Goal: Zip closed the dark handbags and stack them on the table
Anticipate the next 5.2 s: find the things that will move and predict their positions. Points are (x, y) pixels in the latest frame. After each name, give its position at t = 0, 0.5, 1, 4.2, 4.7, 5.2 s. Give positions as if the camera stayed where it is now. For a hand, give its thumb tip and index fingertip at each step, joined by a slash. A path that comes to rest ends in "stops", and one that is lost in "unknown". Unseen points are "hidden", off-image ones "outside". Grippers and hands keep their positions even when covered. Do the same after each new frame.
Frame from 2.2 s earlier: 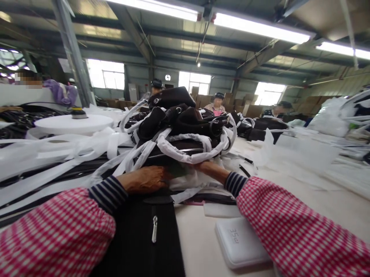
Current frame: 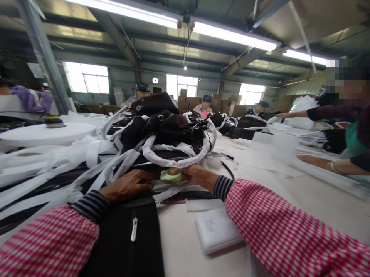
black handbag with white-wrapped handles: (128, 239) (128, 239) (103, 273) outside outside outside
light green cloth: hidden (221, 173) (218, 176) hidden (230, 181) (230, 181)
left hand: (153, 185)/(155, 181) (151, 181)/(154, 178) (135, 268)/(147, 242) (103, 159)/(104, 155) unknown

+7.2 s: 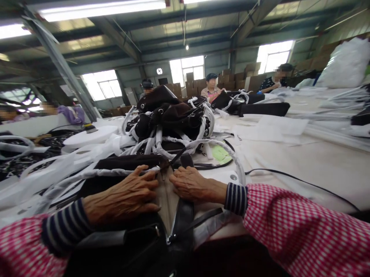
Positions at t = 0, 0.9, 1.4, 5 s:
black handbag with white-wrapped handles: (147, 219) (141, 202) (152, 211) (177, 160)
left hand: (159, 207)/(150, 210) (152, 193)/(156, 192) (162, 180)/(167, 179) unknown
right hand: (175, 188)/(174, 185) (158, 179)/(159, 180) (178, 162)/(174, 164) (172, 165)/(173, 173)

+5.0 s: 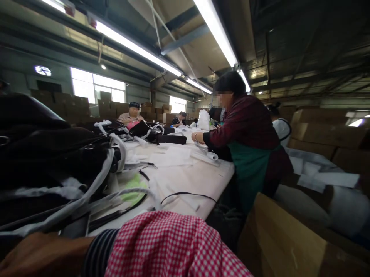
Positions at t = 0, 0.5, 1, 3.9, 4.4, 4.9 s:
black handbag with white-wrapped handles: (35, 235) outside hidden outside hidden hidden

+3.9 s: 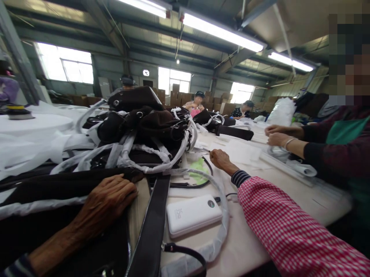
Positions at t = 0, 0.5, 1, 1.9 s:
black handbag with white-wrapped handles: (98, 231) hidden hidden (89, 255)
right hand: (212, 158)/(210, 158) (212, 162)/(210, 161) (216, 158)/(220, 160) (142, 204)/(143, 206)

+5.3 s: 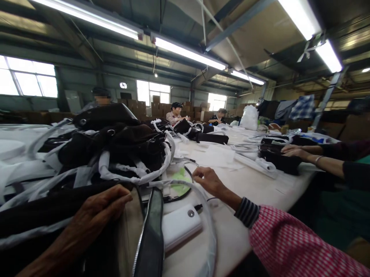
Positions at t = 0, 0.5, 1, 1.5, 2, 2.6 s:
black handbag with white-wrapped handles: (87, 235) (100, 234) (110, 233) (100, 241) (84, 262) (87, 271)
small metal scissors: hidden hidden (214, 168) (188, 180) (159, 192) hidden

